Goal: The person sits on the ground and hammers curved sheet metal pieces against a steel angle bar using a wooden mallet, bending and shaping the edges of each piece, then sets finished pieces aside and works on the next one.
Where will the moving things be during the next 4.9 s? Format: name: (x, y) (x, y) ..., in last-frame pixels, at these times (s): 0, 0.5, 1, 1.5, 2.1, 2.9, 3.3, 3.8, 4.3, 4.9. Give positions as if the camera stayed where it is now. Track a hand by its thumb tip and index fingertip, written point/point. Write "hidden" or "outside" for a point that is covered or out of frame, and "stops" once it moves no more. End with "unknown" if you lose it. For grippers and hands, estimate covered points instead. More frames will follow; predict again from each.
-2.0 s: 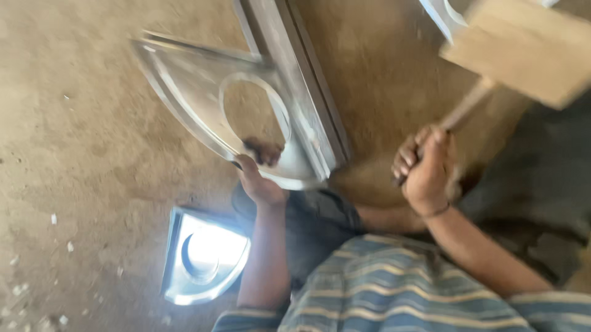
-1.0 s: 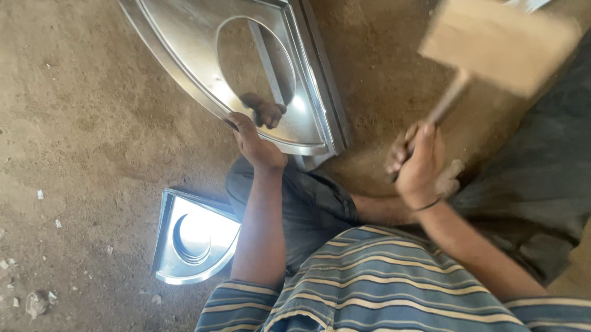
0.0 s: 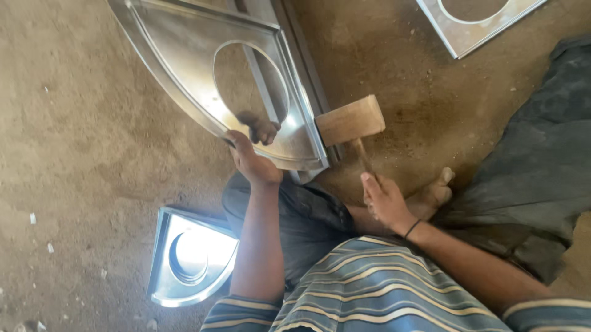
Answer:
wooden mallet: (353, 129) (453, 71) (374, 57) (340, 71) (327, 36) (352, 24) (358, 65) (346, 110) (433, 87) (377, 109)
quarter-circle sheet metal piece with hole: (229, 78) (231, 82) (227, 77) (222, 79) (218, 90) (216, 84) (215, 80) (205, 59) (209, 42) (206, 57)
left hand: (229, 135)/(248, 117) (228, 140)/(243, 123) (221, 139)/(247, 122) (217, 150)/(248, 129) (215, 158)/(251, 143) (212, 157)/(252, 142) (215, 153)/(243, 127) (205, 124)/(236, 101) (201, 100)/(237, 85) (204, 102)/(217, 91)
right hand: (379, 170)/(377, 189) (401, 135)/(385, 151) (378, 120)/(368, 144) (365, 111)/(361, 135) (349, 86)/(346, 111) (349, 91)/(351, 116) (369, 126)/(366, 147) (374, 157)/(373, 178) (398, 159)/(387, 180) (378, 158)/(379, 173)

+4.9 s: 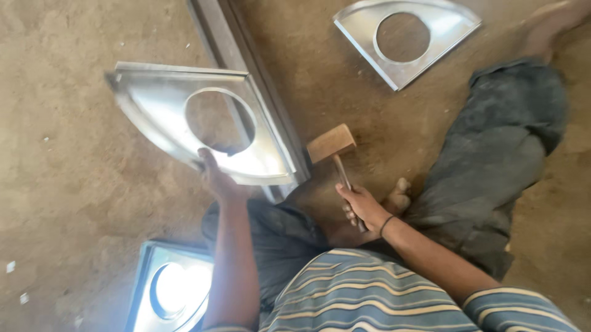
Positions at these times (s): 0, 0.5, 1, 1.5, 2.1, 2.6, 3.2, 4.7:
wooden mallet: (333, 149) (336, 141) (339, 139) (338, 138) (325, 143) (323, 144) (314, 147) (317, 142)
quarter-circle sheet metal piece with hole: (205, 122) (231, 137) (251, 142) (234, 140) (222, 139) (225, 140) (224, 140) (233, 140)
left hand: (203, 152)/(213, 144) (271, 152)/(250, 134) (288, 161)/(264, 119) (278, 154)/(266, 115) (272, 155)/(254, 114) (273, 154)/(255, 114) (274, 154)/(254, 116) (281, 154)/(260, 114)
right hand: (338, 186)/(342, 198) (337, 180)/(343, 186) (339, 178)/(347, 186) (338, 178)/(345, 184) (326, 180)/(334, 186) (328, 178)/(332, 185) (333, 194)/(335, 210) (335, 172)/(338, 193)

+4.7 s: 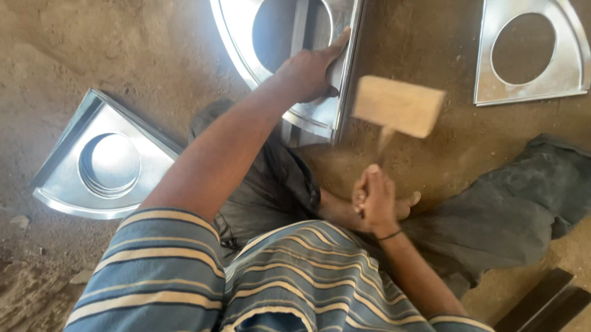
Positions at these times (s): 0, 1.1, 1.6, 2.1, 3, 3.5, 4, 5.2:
wooden mallet: (395, 115) (477, 31) (425, 10) outside outside outside (541, 10) (469, 97)
right hand: (393, 163)/(376, 182) (428, 114)/(402, 129) (420, 96)/(402, 115) (454, 80)/(419, 101) (443, 36)/(416, 66) (433, 38)/(407, 69) (453, 77)/(417, 96) (417, 161)/(393, 173)

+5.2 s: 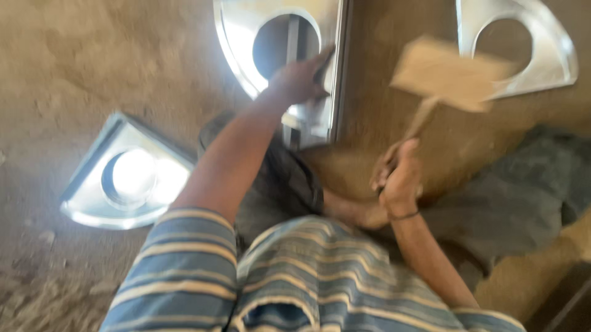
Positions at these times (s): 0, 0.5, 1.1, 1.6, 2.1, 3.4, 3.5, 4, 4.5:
wooden mallet: (445, 85) (375, 120) (383, 128) (383, 125) (383, 125) (382, 125) (382, 125) (383, 125) (447, 89)
quarter-circle sheet metal piece with hole: (282, 48) (282, 50) (281, 53) (298, 40) (288, 23) (273, 60) (276, 61) (280, 56) (281, 58)
left hand: (327, 99)/(331, 45) (328, 97)/(331, 41) (319, 73)/(304, 57) (325, 73)/(311, 33) (336, 53)/(328, 16) (318, 113)/(327, 62) (319, 115)/(325, 61) (326, 112)/(333, 53) (326, 113)/(335, 53)
right hand: (408, 149)/(387, 163) (381, 167)/(370, 180) (369, 163)/(368, 178) (364, 163)/(364, 174) (364, 163)/(365, 174) (363, 165)/(363, 175) (364, 165)/(363, 175) (365, 164)/(365, 175) (413, 173)/(401, 172)

